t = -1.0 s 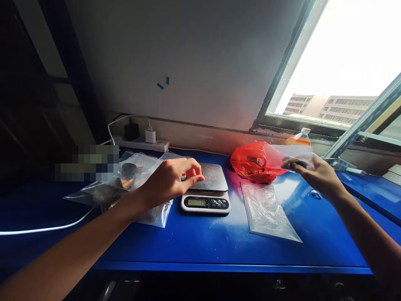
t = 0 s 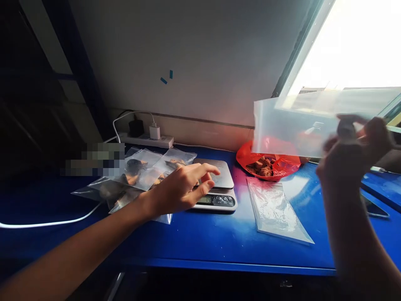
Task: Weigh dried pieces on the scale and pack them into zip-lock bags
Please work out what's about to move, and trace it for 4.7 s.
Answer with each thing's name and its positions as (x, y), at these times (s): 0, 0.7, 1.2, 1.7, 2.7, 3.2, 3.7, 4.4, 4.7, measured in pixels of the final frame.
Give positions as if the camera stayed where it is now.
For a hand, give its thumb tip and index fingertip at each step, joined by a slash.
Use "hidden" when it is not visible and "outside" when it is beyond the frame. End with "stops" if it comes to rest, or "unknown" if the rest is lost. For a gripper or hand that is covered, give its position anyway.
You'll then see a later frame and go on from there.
clear zip-lock bag: (298, 130) (240, 151) (203, 161) (202, 172) (192, 152) (179, 149) (183, 151) (229, 236) (233, 233)
digital kitchen scale: (213, 186) (213, 186) (213, 186) (213, 185) (226, 184) stops
left hand: (212, 184)/(219, 175) (196, 152)/(199, 161) (166, 133)/(159, 142) (172, 136)/(158, 147) (154, 128)/(149, 137) (153, 126)/(147, 136) (153, 127)/(150, 138) (210, 186)/(207, 195) (206, 185)/(200, 195)
right hand: (333, 128)/(322, 125) (254, 160)/(258, 154) (235, 197)/(234, 186) (233, 197)/(230, 183) (188, 189)/(187, 179) unknown

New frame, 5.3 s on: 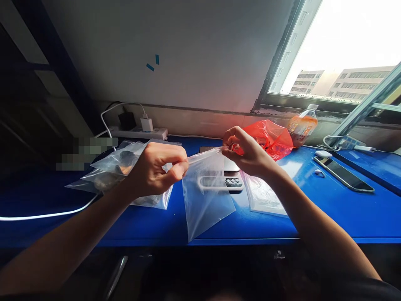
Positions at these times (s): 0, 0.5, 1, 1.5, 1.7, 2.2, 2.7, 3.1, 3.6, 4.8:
clear zip-lock bag: (207, 189) (209, 185) (287, 199) (278, 186) stops
clear zip-lock bag: (162, 143) (162, 143) (162, 143) (162, 143) (162, 143) (162, 143) (162, 143) (160, 151) (199, 160) (213, 178)
left hand: (185, 165)/(180, 182) (177, 146)/(175, 164) (193, 153)/(194, 159) (177, 143)/(179, 148) (176, 143)/(177, 149) (180, 149)/(181, 153) (166, 139)/(162, 139) (158, 147)/(158, 137) (182, 155)/(187, 141) (206, 178)/(217, 172)
right hand: (223, 153)/(225, 146) (240, 139)/(230, 138) (278, 167)/(284, 173) (242, 158)/(238, 157) (219, 164)/(217, 157) (201, 185)/(198, 166) (209, 175)/(206, 175) (200, 192)/(196, 180) (228, 154)/(221, 151) (215, 178)/(218, 181)

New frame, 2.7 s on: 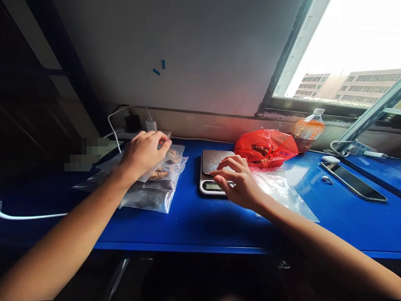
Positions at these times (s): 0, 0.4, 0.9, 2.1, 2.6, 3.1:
clear zip-lock bag: (170, 156) (164, 154) (199, 169) (209, 188) (208, 189) (215, 187)
left hand: (170, 142)/(166, 142) (162, 149)/(162, 140) (186, 159)/(190, 145) (209, 182)/(221, 177) (213, 189)/(218, 188) (211, 186)/(210, 190)
right hand: (213, 179)/(208, 179) (203, 196)/(198, 184) (231, 158)/(225, 155) (218, 183)/(221, 185) (218, 190)/(222, 185) (229, 184)/(227, 183)

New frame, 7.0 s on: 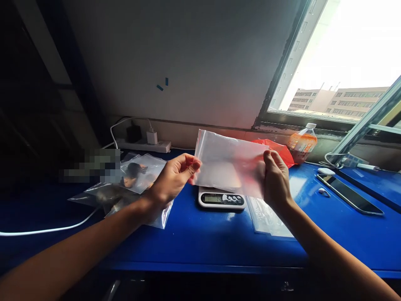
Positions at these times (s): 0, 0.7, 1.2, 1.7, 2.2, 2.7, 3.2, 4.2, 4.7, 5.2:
clear zip-lock bag: (231, 164) (228, 217) (232, 252) (238, 247) (231, 216) (225, 220) (255, 217) (301, 213) stops
clear zip-lock bag with red seal strip: (140, 172) (140, 172) (140, 172) (140, 172) (140, 172) (140, 172) (144, 173) (191, 209) (193, 210) (194, 220)
left hand: (205, 164)/(201, 167) (209, 181)/(206, 189) (215, 201)/(211, 209) (211, 195)/(208, 205) (202, 183)/(198, 193) (202, 177)/(200, 188) (167, 162)/(157, 155) (195, 184)/(214, 178) (204, 187)/(211, 184) (210, 194)/(213, 198)
right hand: (265, 151)/(264, 158) (236, 178)/(238, 183) (221, 199)/(216, 196) (222, 190)/(221, 187) (248, 165)/(251, 160) (241, 182)/(230, 174) unknown

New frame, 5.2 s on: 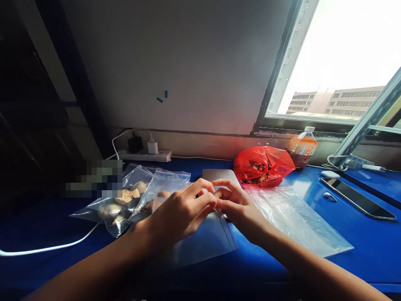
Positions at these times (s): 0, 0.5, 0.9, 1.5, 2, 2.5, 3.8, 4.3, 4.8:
clear zip-lock bag with red seal strip: (194, 236) (196, 236) (193, 239) (186, 168) (308, 151) (281, 157) (273, 155) (296, 156) (237, 178)
left hand: (211, 205)/(214, 210) (203, 204)/(213, 211) (210, 210)/(216, 214) (206, 163)/(184, 121) (256, 181)/(245, 158) (248, 155)/(245, 158) (206, 184)/(208, 182) (209, 192)/(212, 189) (210, 186)/(211, 190)
right hand: (214, 204)/(214, 189) (220, 208)/(216, 211) (215, 236)/(208, 205) (228, 179)/(212, 185) (315, 172)/(321, 165) (288, 161)/(292, 154) (278, 143)/(278, 146) (335, 147)/(324, 138) (261, 167)/(260, 170)

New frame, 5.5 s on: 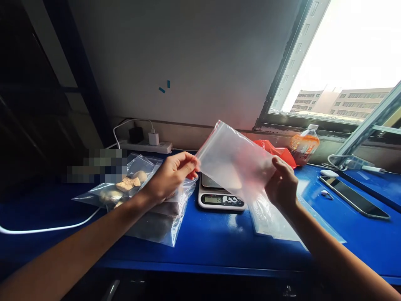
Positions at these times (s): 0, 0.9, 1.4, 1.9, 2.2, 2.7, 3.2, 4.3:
clear zip-lock bag with red seal strip: (237, 163) (234, 226) (231, 248) (228, 249) (226, 249) (228, 219) (209, 195) (317, 208)
left hand: (203, 165)/(201, 169) (208, 183)/(208, 177) (209, 201)/(220, 202) (219, 200)/(218, 203) (217, 197)/(216, 202) (208, 176)/(208, 181) (192, 160)/(190, 164) (169, 169)/(168, 167)
right hand: (274, 158)/(269, 166) (237, 187)/(234, 172) (223, 202)/(216, 188) (225, 198)/(222, 188) (226, 198)/(223, 189) (233, 179)/(237, 168) (253, 164)/(249, 162) (297, 162)/(307, 176)

